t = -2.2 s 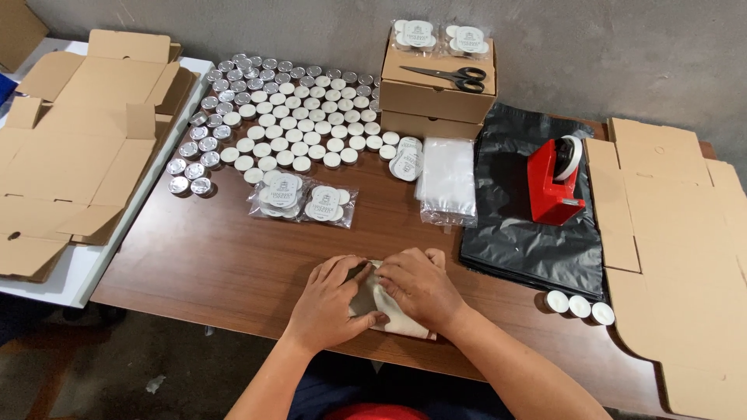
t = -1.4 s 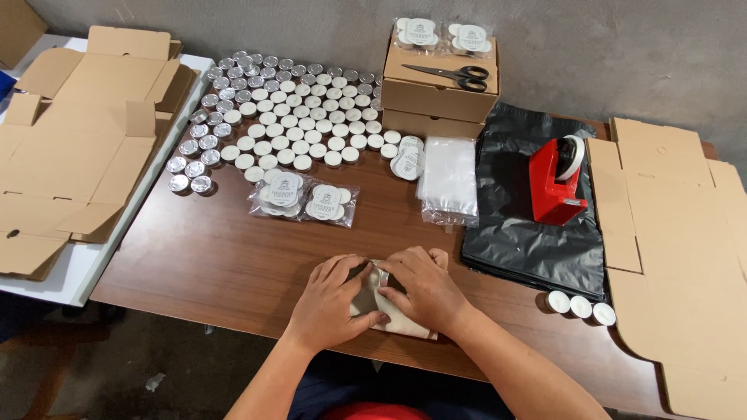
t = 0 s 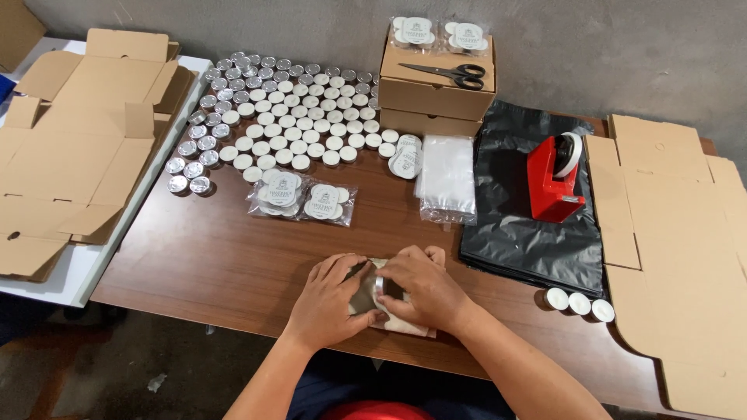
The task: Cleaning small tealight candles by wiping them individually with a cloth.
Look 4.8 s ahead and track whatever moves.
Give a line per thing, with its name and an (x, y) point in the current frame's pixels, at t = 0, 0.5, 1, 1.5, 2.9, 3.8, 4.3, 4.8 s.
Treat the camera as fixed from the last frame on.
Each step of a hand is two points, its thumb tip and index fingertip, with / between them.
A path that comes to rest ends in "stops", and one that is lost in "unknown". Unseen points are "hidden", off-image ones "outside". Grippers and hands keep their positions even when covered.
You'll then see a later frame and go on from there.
tealight candle in metal cup: (379, 286) (380, 278) (380, 296) (380, 288) (382, 291) (384, 278) (384, 272) (383, 285)
right hand: (379, 298)/(377, 276) (378, 291)/(374, 267) (377, 288)/(383, 297) (380, 301)/(383, 287) (381, 304)/(379, 286) (379, 297)/(378, 266) (382, 280)/(378, 267) (378, 298)/(382, 280)

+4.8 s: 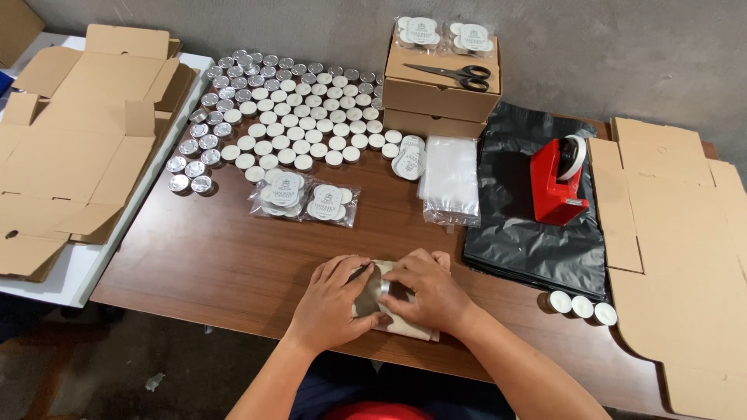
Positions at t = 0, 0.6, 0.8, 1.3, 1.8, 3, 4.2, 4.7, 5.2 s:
right hand: (381, 300)/(384, 282) (381, 307)/(381, 287) (385, 284)/(382, 275) (385, 286)/(376, 264) (380, 304)/(378, 281) (382, 300)/(381, 280) (381, 291)/(374, 268) (378, 314)/(378, 291) (383, 301)/(382, 295)

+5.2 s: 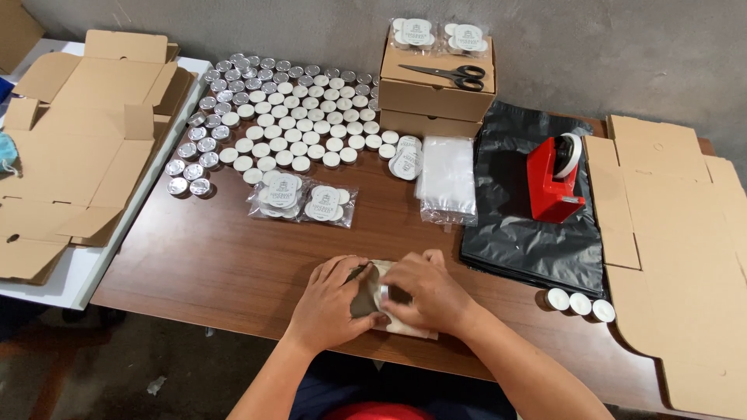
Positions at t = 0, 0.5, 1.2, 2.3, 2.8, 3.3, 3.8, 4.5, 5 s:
tealight candle in metal cup: (383, 292) (384, 281) (384, 295) (390, 286) (383, 298) (389, 293) (414, 258) (384, 288) (385, 281)
right hand: (382, 301)/(381, 295) (381, 296)/(382, 270) (382, 306)/(380, 297) (387, 298)/(383, 280) (380, 310)/(371, 292) (385, 307)/(377, 285) (409, 268)/(403, 249) (382, 302)/(380, 281) (381, 294)/(380, 271)

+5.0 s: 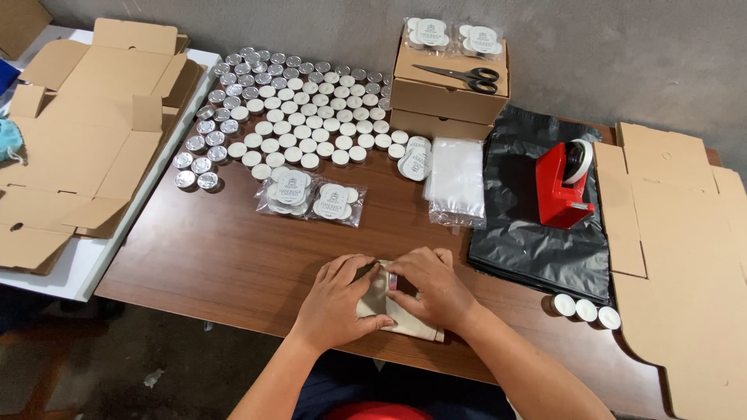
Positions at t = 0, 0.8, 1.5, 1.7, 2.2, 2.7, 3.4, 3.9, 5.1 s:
tealight candle in metal cup: (392, 281) (390, 300) (389, 287) (393, 273) (391, 274) (389, 284) (393, 274) (392, 276) (391, 299)
right hand: (388, 294)/(387, 271) (385, 312)/(382, 293) (387, 300)/(383, 277) (391, 278)/(387, 267) (390, 277)/(389, 276) (386, 296)/(383, 273) (393, 275)/(394, 283) (387, 284)/(383, 267) (389, 310)/(388, 298)

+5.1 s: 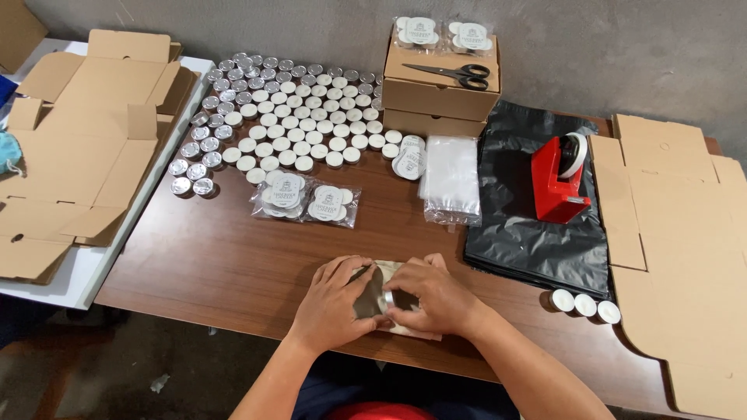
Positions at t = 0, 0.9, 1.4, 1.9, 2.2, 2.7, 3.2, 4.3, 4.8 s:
tealight candle in metal cup: (388, 299) (390, 275) (388, 280) (385, 295) (389, 279) (386, 273) (382, 289) (389, 279) (387, 285)
right hand: (386, 309)/(385, 298) (388, 278)/(387, 273) (384, 289)/(383, 273) (384, 311)/(379, 287) (382, 298)/(382, 266) (385, 281)/(382, 272) (380, 300)/(380, 281) (388, 294)/(386, 269) (387, 297)/(383, 276)

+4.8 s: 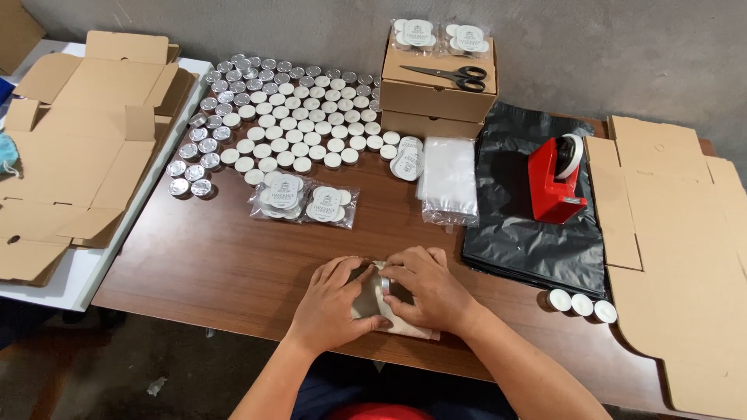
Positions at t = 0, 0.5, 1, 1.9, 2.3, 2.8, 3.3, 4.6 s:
right hand: (386, 297)/(382, 277) (388, 286)/(387, 268) (385, 296)/(372, 278) (391, 300)/(383, 279) (387, 292)/(376, 271) (381, 302)/(378, 284) (386, 311)/(380, 292) (386, 282)/(380, 275)

